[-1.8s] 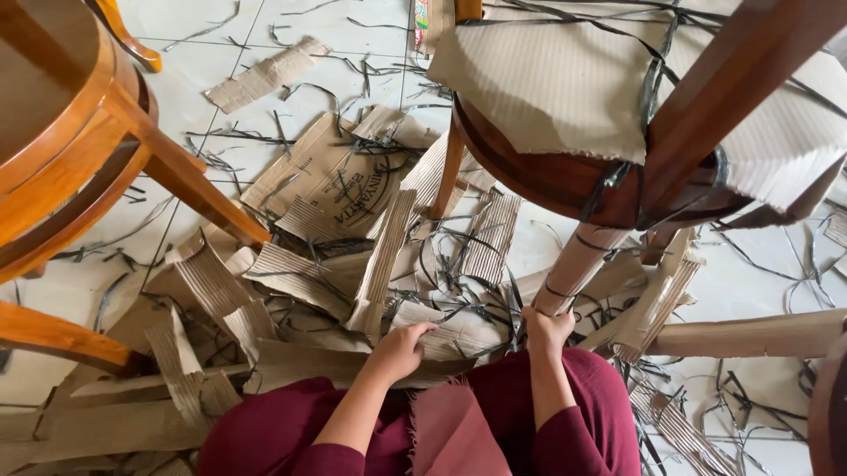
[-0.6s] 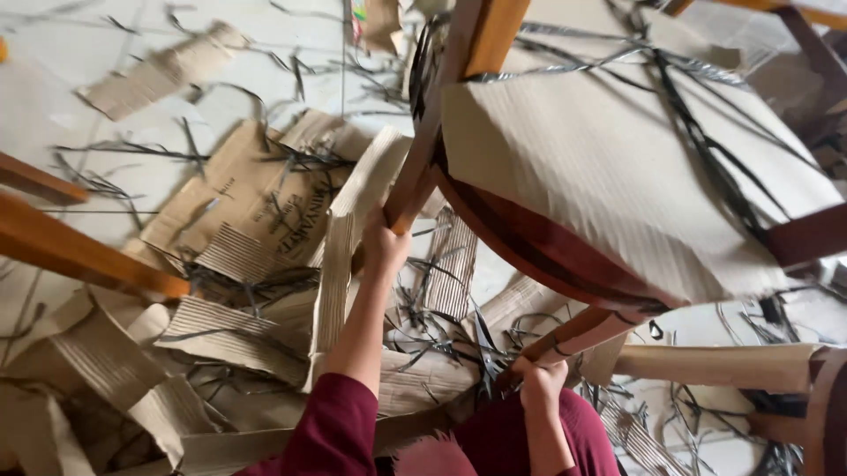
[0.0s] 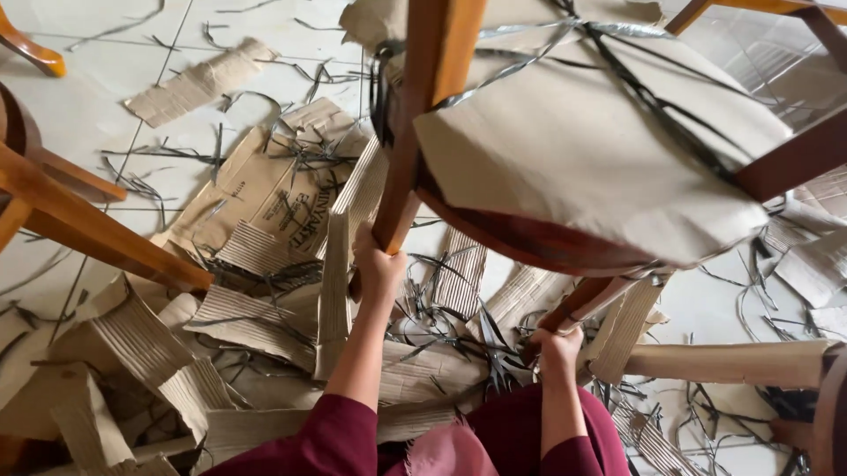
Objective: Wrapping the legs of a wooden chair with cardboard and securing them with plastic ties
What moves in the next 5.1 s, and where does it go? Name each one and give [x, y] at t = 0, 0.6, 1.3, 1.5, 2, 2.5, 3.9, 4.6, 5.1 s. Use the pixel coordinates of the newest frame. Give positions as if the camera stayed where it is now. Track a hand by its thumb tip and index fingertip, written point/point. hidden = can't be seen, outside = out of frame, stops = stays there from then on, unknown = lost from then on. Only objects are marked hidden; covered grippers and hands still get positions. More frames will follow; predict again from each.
stacked wooden chairs with cardboard-covered seats: [582, 152] [627, 118] [723, 156] [679, 156] [546, 167] [543, 219] [438, 227] [472, 240] [448, 263]
corrugated cardboard strip: [335, 294] [335, 294] [335, 294] [335, 294] [335, 294] [335, 294] [334, 268] [311, 313] [298, 381]
left hand: [390, 256]/[378, 231] [419, 237]/[404, 211] [413, 275]/[396, 254] [395, 290]/[371, 267] [376, 307]/[350, 288] [381, 317]/[357, 304] [339, 353]/[333, 343] [292, 368]/[284, 344] [260, 398]/[295, 380]
right hand: [531, 338]/[542, 321] [555, 321]/[571, 302] [552, 340]/[561, 316] [545, 334]/[552, 311] [531, 315]/[535, 291] [528, 329]/[550, 299] [359, 339]/[360, 322] [369, 342]/[374, 321] [392, 353]/[400, 342]

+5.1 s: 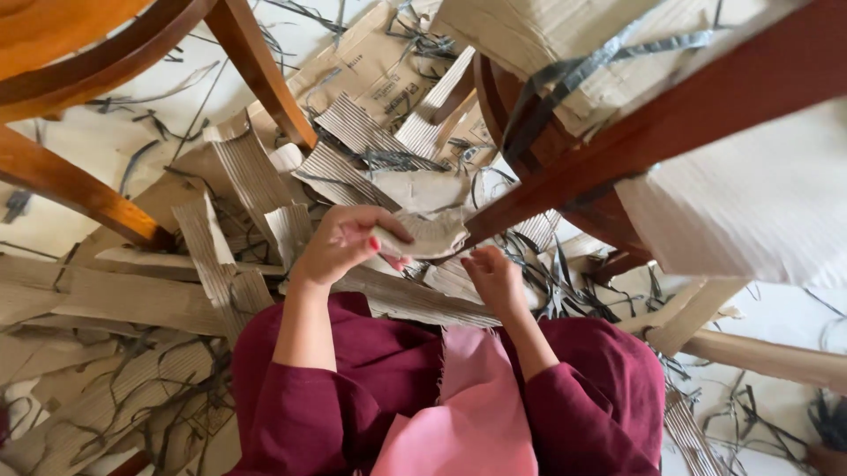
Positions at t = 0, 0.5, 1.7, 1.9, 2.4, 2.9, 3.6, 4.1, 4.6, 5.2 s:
corrugated cardboard strip: [423, 234] [483, 244] [479, 221] [479, 221] [478, 221] [488, 223] stops
black plastic tie: hidden hidden hidden [419, 264] [430, 271] [461, 276] [466, 324] [474, 360] [496, 302] [513, 269]
left hand: [382, 241]/[408, 239] [420, 235]/[435, 195] [412, 252]/[413, 251] [410, 258]/[414, 267] [422, 282]/[418, 277] [441, 280]/[440, 274] [441, 272]/[437, 280] [488, 311]/[494, 297] [483, 292]/[478, 306] [466, 287]/[465, 287]
right hand: [464, 262]/[473, 256] [472, 260]/[462, 263] [452, 249]/[462, 240] [452, 248]/[466, 238] [453, 252]/[467, 243] [477, 287]/[480, 256] [508, 366]/[522, 370] [512, 328]/[515, 346] [515, 317]/[517, 331] [559, 301]/[565, 319]

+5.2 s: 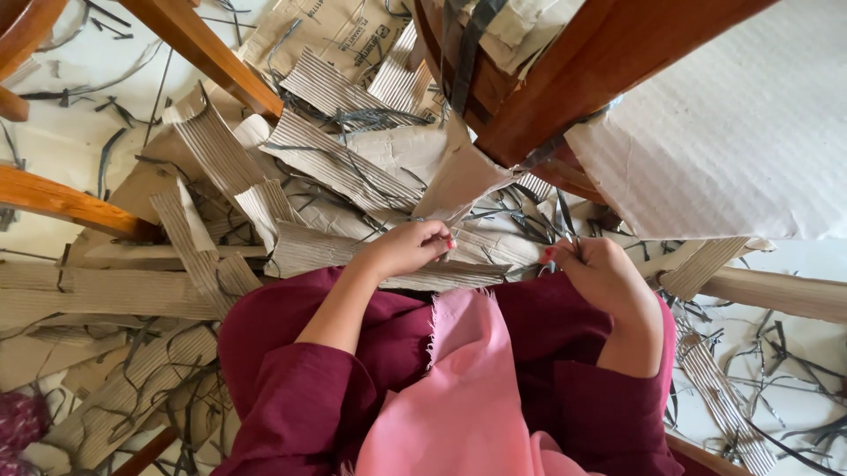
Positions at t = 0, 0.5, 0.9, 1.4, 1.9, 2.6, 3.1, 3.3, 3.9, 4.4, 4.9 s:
corrugated cardboard strip: [459, 177] [459, 177] [459, 177] [463, 196] [454, 220] [476, 174] [455, 175] [466, 169] [485, 178] [485, 169] [468, 157]
black plastic tie: [500, 225] [491, 211] [431, 148] [431, 169] [447, 160] [456, 131] [431, 151] [447, 168] [489, 203] [487, 204] [493, 200]
left hand: [450, 249]/[451, 249] [422, 208]/[414, 183] [432, 164]/[425, 124] [408, 173]/[416, 178] [419, 173]/[439, 191] [431, 143]/[444, 141] [407, 163]/[417, 171] [437, 183]/[447, 184] [480, 201]/[484, 205] [486, 193]/[493, 195] [481, 185]/[490, 185]
right hand: [552, 256]/[560, 275] [568, 226]/[560, 231] [525, 184]/[531, 193] [518, 192]/[515, 182] [510, 220]/[518, 194] [483, 197]/[515, 219] [467, 175]/[489, 211] [468, 175]/[487, 207] [481, 220]/[478, 223] [469, 231]/[466, 233] [481, 214]/[507, 192]

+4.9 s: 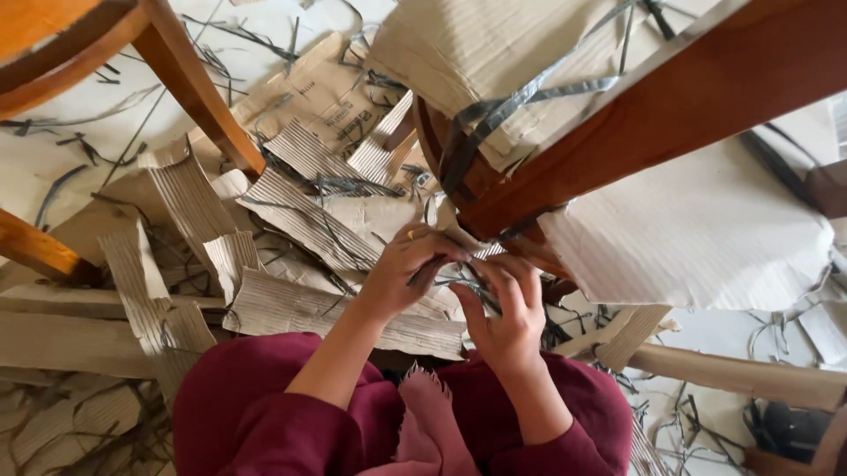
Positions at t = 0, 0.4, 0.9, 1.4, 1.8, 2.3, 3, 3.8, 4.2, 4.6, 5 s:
black plastic tie: [466, 268] [464, 259] [446, 257] [443, 258] [447, 258] [445, 247] [451, 256] [465, 259] [462, 260] [458, 258] [454, 256]
left hand: [455, 254]/[463, 255] [452, 260]/[459, 242] [431, 240]/[431, 231] [447, 274]/[435, 268] [422, 243]/[425, 245] [413, 226]/[409, 236] [457, 250]/[457, 255] [456, 258]/[460, 257] [458, 263]/[458, 262] [452, 253]/[451, 257] [449, 252]/[446, 256]
right hand: [455, 279]/[478, 262] [467, 262]/[458, 267] [461, 271]/[458, 270] [456, 269]/[457, 267] [456, 274]/[460, 280] [481, 268]/[475, 280] [470, 264]/[469, 272] [455, 279]/[462, 286] [463, 262]/[466, 263] [469, 265]/[468, 271] [456, 264]/[458, 267]

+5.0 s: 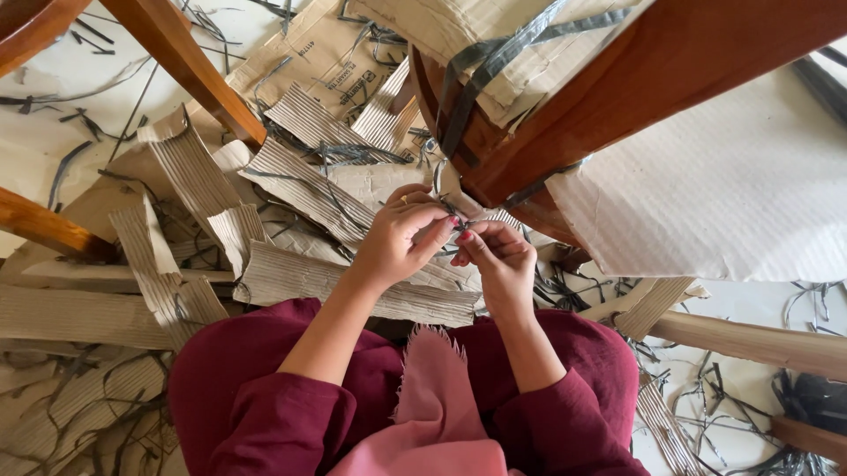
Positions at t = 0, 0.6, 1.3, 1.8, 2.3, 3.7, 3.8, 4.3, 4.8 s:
left hand: [454, 219]/[452, 224] [455, 237]/[460, 228] [446, 237]/[440, 197] [456, 240]/[442, 190] [458, 247]/[439, 211] [396, 278]/[392, 241] [362, 317]/[363, 288] [371, 280]/[374, 273] [378, 276]/[390, 277]
right hand: [464, 232]/[465, 236] [461, 234]/[461, 233] [461, 234]/[457, 235] [474, 229]/[468, 233] [469, 231]/[465, 233] [470, 275]/[470, 259] [462, 297]/[461, 285] [389, 313]/[390, 300] [403, 276]/[413, 272]

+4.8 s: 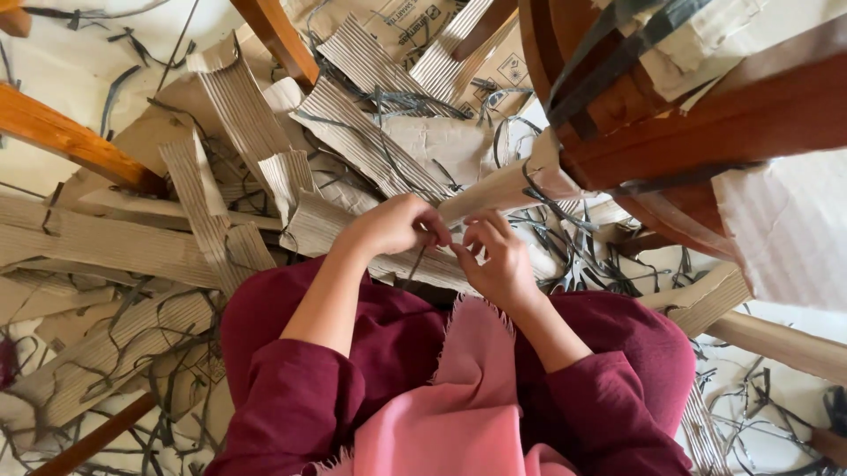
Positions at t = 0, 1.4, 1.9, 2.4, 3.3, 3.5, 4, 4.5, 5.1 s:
black plastic tie: [423, 251] [510, 224] [507, 225] [463, 186] [489, 232] [486, 231] [481, 217] [477, 210] [476, 210]
left hand: [433, 245]/[445, 247] [432, 229]/[437, 216] [452, 192]/[448, 153] [453, 195]/[460, 188] [482, 231]/[498, 232] [488, 226]/[498, 226] [485, 211]/[484, 200] [479, 209]/[475, 185] [483, 230]/[480, 229]
right hand: [457, 246]/[468, 244] [571, 230]/[575, 228] [566, 197]/[574, 195] [530, 201]/[536, 206] [487, 247]/[487, 244] [489, 239]/[490, 237] [494, 228]/[486, 230] [491, 226]/[487, 216] [493, 231]/[487, 227]

